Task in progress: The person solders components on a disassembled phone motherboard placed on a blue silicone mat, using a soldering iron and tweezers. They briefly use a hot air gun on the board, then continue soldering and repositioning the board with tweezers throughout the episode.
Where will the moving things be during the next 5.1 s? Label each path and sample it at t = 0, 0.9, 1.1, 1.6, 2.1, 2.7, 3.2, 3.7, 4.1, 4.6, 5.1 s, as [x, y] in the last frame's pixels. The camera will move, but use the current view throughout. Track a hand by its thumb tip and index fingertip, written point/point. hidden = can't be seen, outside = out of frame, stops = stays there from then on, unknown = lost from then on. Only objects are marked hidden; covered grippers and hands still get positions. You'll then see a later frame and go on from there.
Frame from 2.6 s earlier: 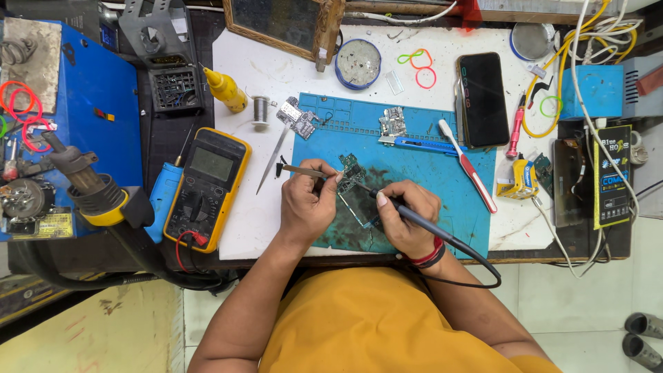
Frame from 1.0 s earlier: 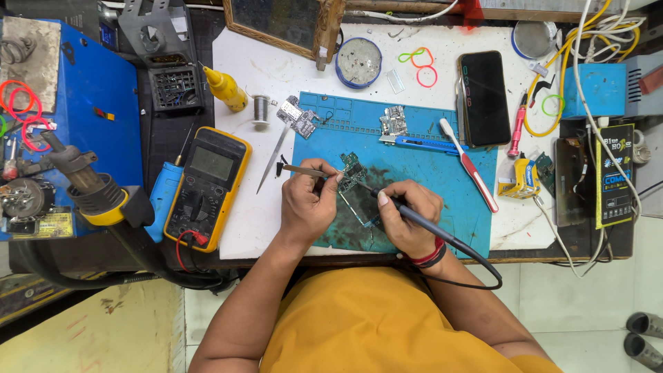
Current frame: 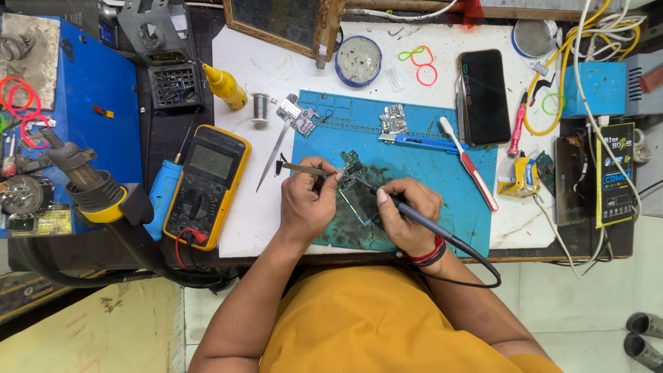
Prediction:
grey-handled soldering iron: [408, 210] [408, 211] [408, 211] [408, 211] [379, 186] [395, 202] [406, 217] stops
flat metal tweezers: [310, 170] [310, 169] [310, 169] [310, 169] [296, 169] [293, 174] [305, 180] stops
left hand: [339, 172]/[332, 171] [339, 171]/[333, 171] [339, 172]/[332, 171] [338, 171]/[331, 171] [325, 167]/[315, 164] [321, 172]/[311, 167] [333, 178]/[326, 177] stops
right hand: [381, 190]/[387, 191] [381, 190]/[386, 191] [381, 189]/[386, 191] [383, 189]/[387, 189] [347, 198]/[367, 158] [373, 189]/[382, 166] [379, 196]/[381, 196] stops

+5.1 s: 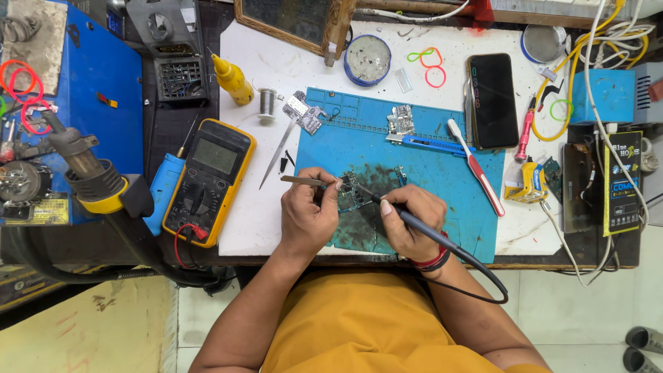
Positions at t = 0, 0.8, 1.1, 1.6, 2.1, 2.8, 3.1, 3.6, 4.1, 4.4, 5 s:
grey-handled soldering iron: [412, 221] [410, 220] [411, 219] [411, 219] [413, 219] [371, 202] [401, 205] [421, 220] stops
right hand: [384, 199]/[388, 201] [382, 199]/[385, 200] [383, 199]/[386, 201] [383, 198]/[386, 201] [383, 195]/[385, 185] [347, 210]/[359, 177] [373, 195]/[394, 171] [384, 201]/[384, 198] stops

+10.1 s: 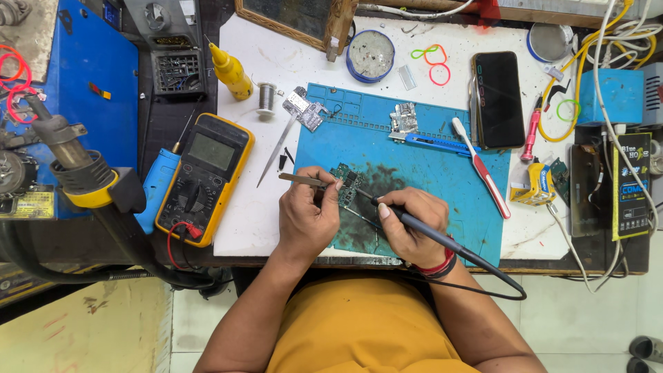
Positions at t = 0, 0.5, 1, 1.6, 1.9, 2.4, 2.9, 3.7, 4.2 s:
grey-handled soldering iron: [420, 226] [420, 226] [418, 227] [416, 228] [415, 228] [416, 227] [406, 220] [399, 209] [415, 231]
right hand: [383, 203]/[384, 200] [382, 203]/[384, 200] [381, 204]/[382, 200] [380, 205]/[382, 201] [380, 206]/[383, 202] [381, 206]/[383, 201] [380, 197]/[381, 180] [376, 194]/[391, 173] [382, 210]/[383, 206]

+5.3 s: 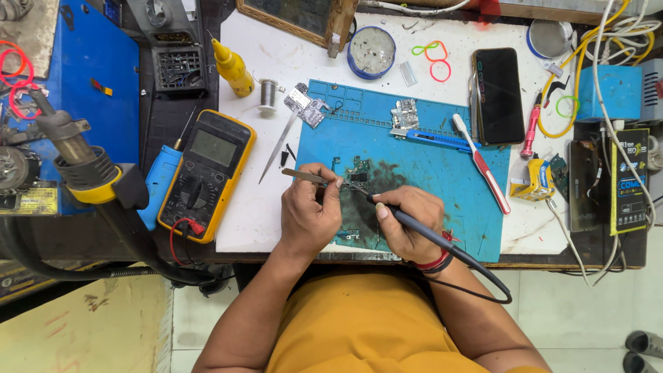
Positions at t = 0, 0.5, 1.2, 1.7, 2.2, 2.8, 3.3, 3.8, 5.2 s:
grey-handled soldering iron: [412, 223] [408, 219] [386, 212] [413, 223] [409, 226] stops
right hand: [380, 204]/[380, 199] [381, 197]/[380, 184] [363, 194]/[369, 164] [385, 203]/[387, 197] [380, 206]/[383, 202] stops

